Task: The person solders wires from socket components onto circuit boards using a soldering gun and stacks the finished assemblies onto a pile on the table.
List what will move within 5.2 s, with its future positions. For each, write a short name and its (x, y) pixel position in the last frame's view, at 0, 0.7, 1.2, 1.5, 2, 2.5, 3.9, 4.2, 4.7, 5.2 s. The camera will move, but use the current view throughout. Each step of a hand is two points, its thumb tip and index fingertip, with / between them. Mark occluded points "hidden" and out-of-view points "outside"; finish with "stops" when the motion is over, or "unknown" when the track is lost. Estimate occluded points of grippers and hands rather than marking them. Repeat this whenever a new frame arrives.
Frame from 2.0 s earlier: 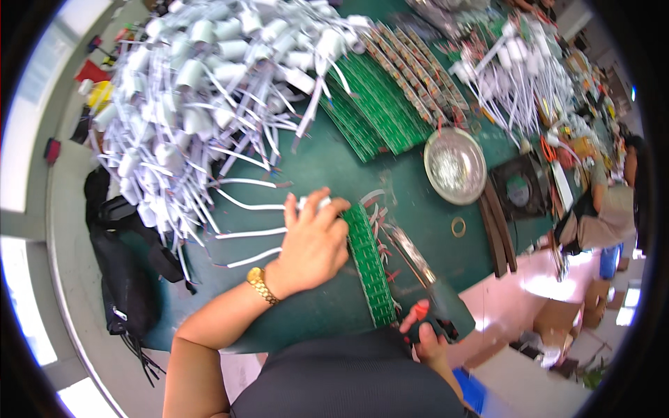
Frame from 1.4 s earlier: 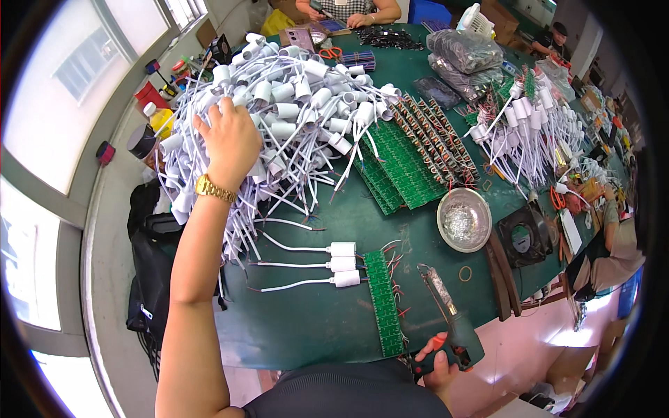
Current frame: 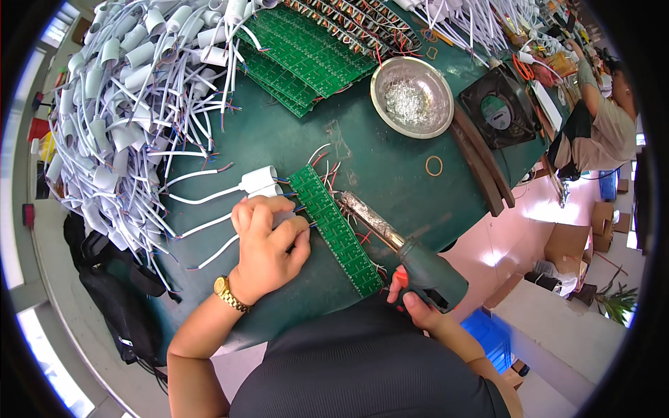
green soldering gun: (420, 268) (413, 276) (404, 287) (396, 289) (419, 285) (414, 233) (397, 283) (400, 282) (426, 273) (435, 233)
white socket with cable: (284, 223) (292, 236) (293, 236) (292, 235) (292, 235) (290, 233) (288, 225) stops
left hand: (301, 234)/(304, 225) (299, 233)/(301, 230) (297, 232)/(296, 232) (297, 231)/(296, 231) (296, 230)/(296, 230) (298, 228)/(296, 229) (296, 220)/(297, 220) stops
right hand: (401, 297)/(398, 283) (395, 308)/(392, 289) (389, 310)/(390, 297) (385, 309)/(386, 298) (391, 309)/(391, 293) (401, 273)/(388, 245) (381, 310)/(381, 287) (383, 305)/(384, 289) (399, 301)/(398, 279) (424, 269)/(404, 239)

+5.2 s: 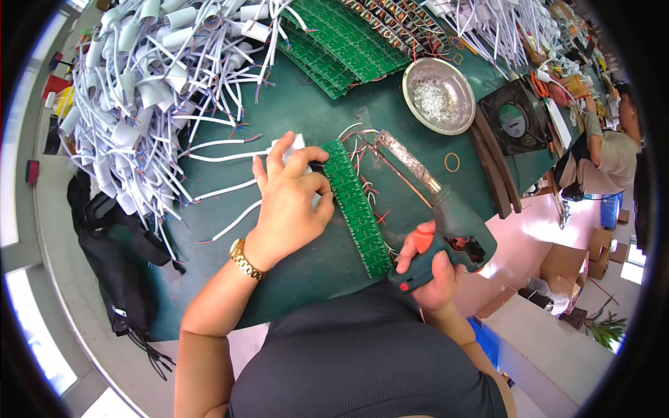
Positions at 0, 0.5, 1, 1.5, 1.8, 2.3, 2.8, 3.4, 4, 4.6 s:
green soldering gun: (453, 222) (434, 216) (430, 227) (432, 230) (433, 235) (432, 240) (468, 253) (447, 283) (430, 282) (423, 284)
white socket with cable: hidden hidden hidden hidden (275, 148) (304, 248) (305, 211) (315, 233) (317, 217) (317, 218)
left hand: (320, 196)/(320, 198) (319, 198)/(319, 194) (298, 219)/(315, 202) (176, 48)/(179, 40) (181, 196)/(196, 181) (304, 267)/(322, 246) (320, 222)/(330, 217) (328, 226)/(329, 225) (323, 210)/(325, 208) (321, 210)/(322, 208)
right hand: (441, 254)/(422, 225) (419, 250)/(404, 224) (415, 264)/(398, 231) (418, 266)/(400, 232) (418, 270)/(402, 232) (413, 275)/(396, 237) (441, 294)/(436, 252) (426, 312)/(418, 275) (407, 309)/(402, 290) (400, 308)/(397, 294)

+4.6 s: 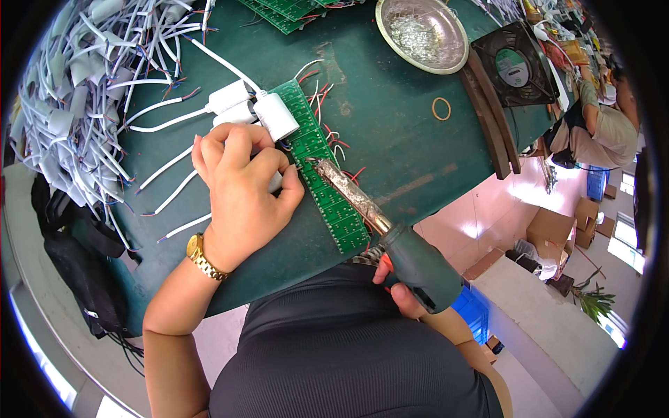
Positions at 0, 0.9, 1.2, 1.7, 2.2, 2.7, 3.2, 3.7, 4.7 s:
green soldering gun: (410, 257) (421, 254) (420, 258) (427, 257) (418, 262) (415, 263) (430, 257) (412, 256) (416, 253)
white socket with cable: (274, 182) (268, 192) (266, 194) (270, 191) (277, 181) (277, 181) (276, 180) (277, 185) hidden
left hand: (279, 172)/(278, 170) (276, 188)/(272, 184) (275, 181)/(275, 181) (284, 179)/(283, 179) (284, 176)/(281, 175) (283, 177)/(280, 174) (282, 174)/(281, 172) stops
right hand: (384, 287)/(380, 271) (392, 286)/(386, 271) (388, 286)/(385, 271) (394, 286)/(391, 266) (389, 285)/(390, 270) (384, 285)/(390, 268) (388, 280)/(395, 258) (383, 283)/(382, 252) (392, 284)/(384, 262)

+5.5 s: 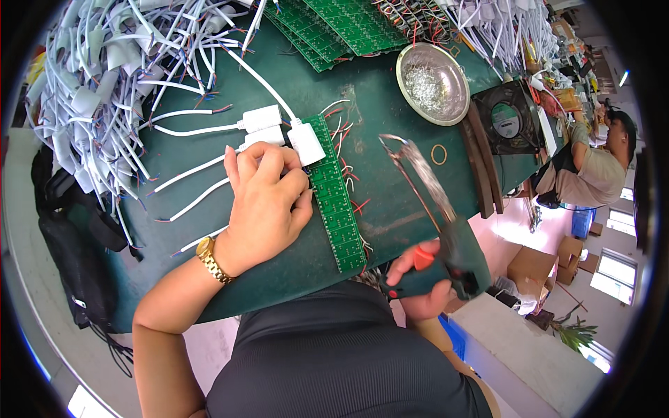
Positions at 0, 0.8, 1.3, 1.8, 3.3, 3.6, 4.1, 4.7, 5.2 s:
green soldering gun: (457, 247) (442, 230) (440, 229) (434, 234) (417, 286) (402, 289) (394, 289) (410, 295) (406, 287)
white socket with cable: hidden (161, 0) (174, 188) (202, 214) (291, 214) stops
left hand: (298, 194)/(297, 192) (140, 46)/(158, 33) (74, 156)/(78, 144) (216, 233)/(222, 217) (295, 209)/(299, 210) stops
right hand: (450, 288)/(421, 242) (443, 274)/(408, 235) (440, 270)/(404, 234) (430, 275)/(399, 236) (400, 320)/(384, 279) (378, 309)/(380, 281) (368, 313)/(374, 291) (377, 299)/(383, 287) (384, 316)/(382, 277)

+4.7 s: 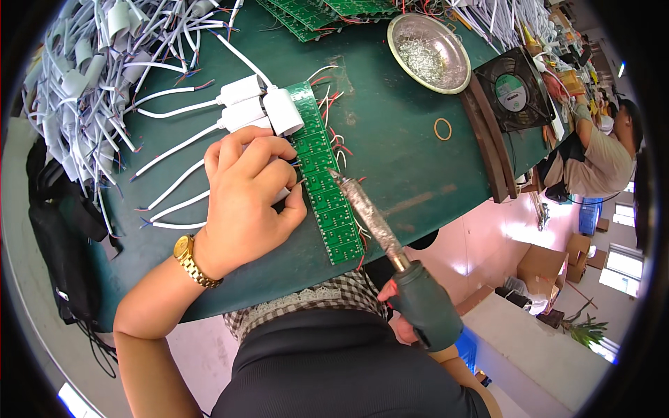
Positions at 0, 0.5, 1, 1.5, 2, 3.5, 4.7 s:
green soldering gun: (418, 293) (413, 283) (409, 282) (393, 286) (429, 271) (413, 278) (429, 277)
right hand: (379, 298)/(387, 284) (388, 317)/(385, 272) (396, 319)/(383, 280) (372, 314)/(373, 298) (417, 317)/(388, 267) (386, 319)/(381, 280) (395, 316)/(389, 276)

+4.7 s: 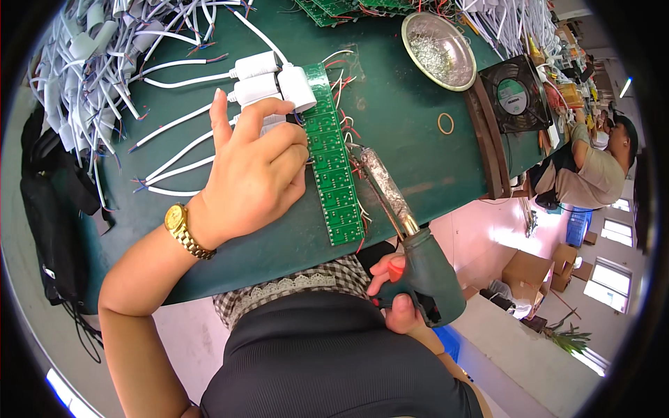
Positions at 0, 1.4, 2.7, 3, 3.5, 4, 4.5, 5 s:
green soldering gun: (426, 263) (427, 264) (437, 229) (447, 250) (437, 257) (423, 266) (412, 275) (416, 264)
white socket with cable: hidden hidden outside outside (242, 198) (224, 199) (286, 235) (270, 203)
left hand: (289, 163)/(296, 163) (287, 162)/(290, 163) outside (96, 2)/outside (204, 231)/(196, 242) (230, 223)/(235, 208) (280, 233)/(299, 224) (278, 195)/(293, 194)
right hand: (393, 300)/(387, 262) (407, 308)/(389, 266) (424, 267)/(408, 230) (430, 282)/(420, 247) (416, 289)/(407, 250) (395, 302)/(390, 254) (378, 306)/(377, 267) (389, 301)/(379, 256)

